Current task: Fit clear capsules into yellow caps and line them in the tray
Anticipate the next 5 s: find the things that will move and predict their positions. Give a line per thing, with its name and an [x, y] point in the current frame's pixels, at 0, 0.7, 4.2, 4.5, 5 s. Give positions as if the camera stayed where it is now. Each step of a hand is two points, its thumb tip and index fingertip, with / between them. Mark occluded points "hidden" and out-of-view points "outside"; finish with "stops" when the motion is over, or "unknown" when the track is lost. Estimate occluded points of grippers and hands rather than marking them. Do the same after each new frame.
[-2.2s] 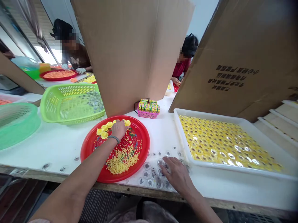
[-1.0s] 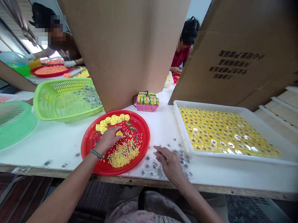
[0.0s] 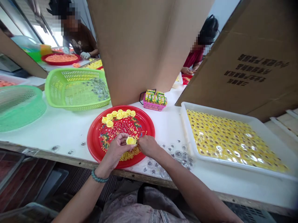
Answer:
left hand: [134, 146]/[130, 137] [137, 147]/[134, 137] [169, 156]/[167, 152] [158, 154]/[157, 152] [110, 122]/[108, 119]
right hand: [140, 143]/[140, 145] [142, 137]/[137, 137] [247, 140]/[248, 140] [180, 138]/[176, 140] [140, 126]/[136, 127]

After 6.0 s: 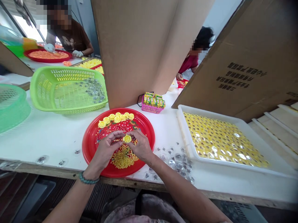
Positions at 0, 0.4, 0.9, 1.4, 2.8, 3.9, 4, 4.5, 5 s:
yellow plastic cap: [127, 139] [128, 144] [122, 146] [132, 148] [150, 155] [153, 156] [155, 156] [156, 159] [160, 160]
clear round capsule lid: hidden hidden hidden hidden hidden [168, 153] [168, 154] [170, 159] [167, 161]
left hand: [124, 141]/[123, 132] [123, 141]/[126, 137] [121, 143]/[122, 139] [128, 146]/[130, 142] [144, 151]/[143, 149] [146, 150]/[147, 149] [147, 150]/[149, 148] [149, 154]/[150, 151] [152, 155]/[152, 151]
right hand: [127, 142]/[127, 135] [135, 143]/[133, 133] [135, 146]/[133, 148] [135, 141]/[133, 142] [161, 152]/[157, 149] [166, 154]/[163, 150] [167, 154]/[164, 152] [171, 161]/[167, 153] [168, 160]/[166, 154]

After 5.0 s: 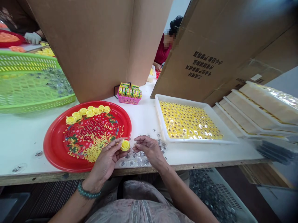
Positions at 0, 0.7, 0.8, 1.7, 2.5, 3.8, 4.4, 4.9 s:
yellow plastic cap: [125, 146] [127, 144] [128, 145] [134, 147] [134, 144] [156, 140] [226, 133] [225, 132]
clear round capsule lid: [135, 146] [132, 145] [131, 145] [134, 146] [134, 143] [156, 139] [226, 133] [225, 131]
left hand: [122, 144]/[124, 140] [125, 141]/[128, 139] [126, 142]/[128, 139] [133, 147]/[136, 141] [137, 149]/[134, 137] unknown
right hand: [136, 145]/[134, 140] [133, 146]/[133, 142] [132, 145]/[133, 141] [134, 146]/[133, 142] [138, 144]/[137, 139] [157, 140]/[155, 137] [225, 133]/[227, 134] [225, 119]/[228, 119]

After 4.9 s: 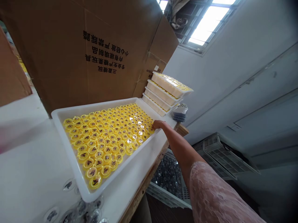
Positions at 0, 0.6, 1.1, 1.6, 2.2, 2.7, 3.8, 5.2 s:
right hand: [149, 115]/[151, 112] [98, 174]/[91, 176] outside unknown

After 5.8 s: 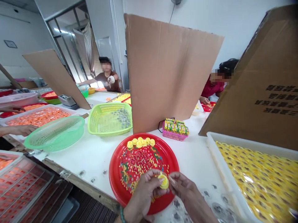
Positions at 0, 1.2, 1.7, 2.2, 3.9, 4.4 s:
yellow plastic cap: [163, 181] [170, 181] [167, 178] [173, 182] [289, 198] hidden
clear round capsule lid: [169, 180] [170, 179] [168, 177] [174, 181] [289, 197] hidden
left hand: [163, 174]/[161, 171] [167, 179]/[170, 174] [171, 184]/[169, 174] [178, 191]/[174, 174] unknown
right hand: [169, 174]/[168, 176] [171, 178]/[171, 176] [173, 179]/[171, 178] [177, 182]/[175, 178] outside/[297, 199] unknown

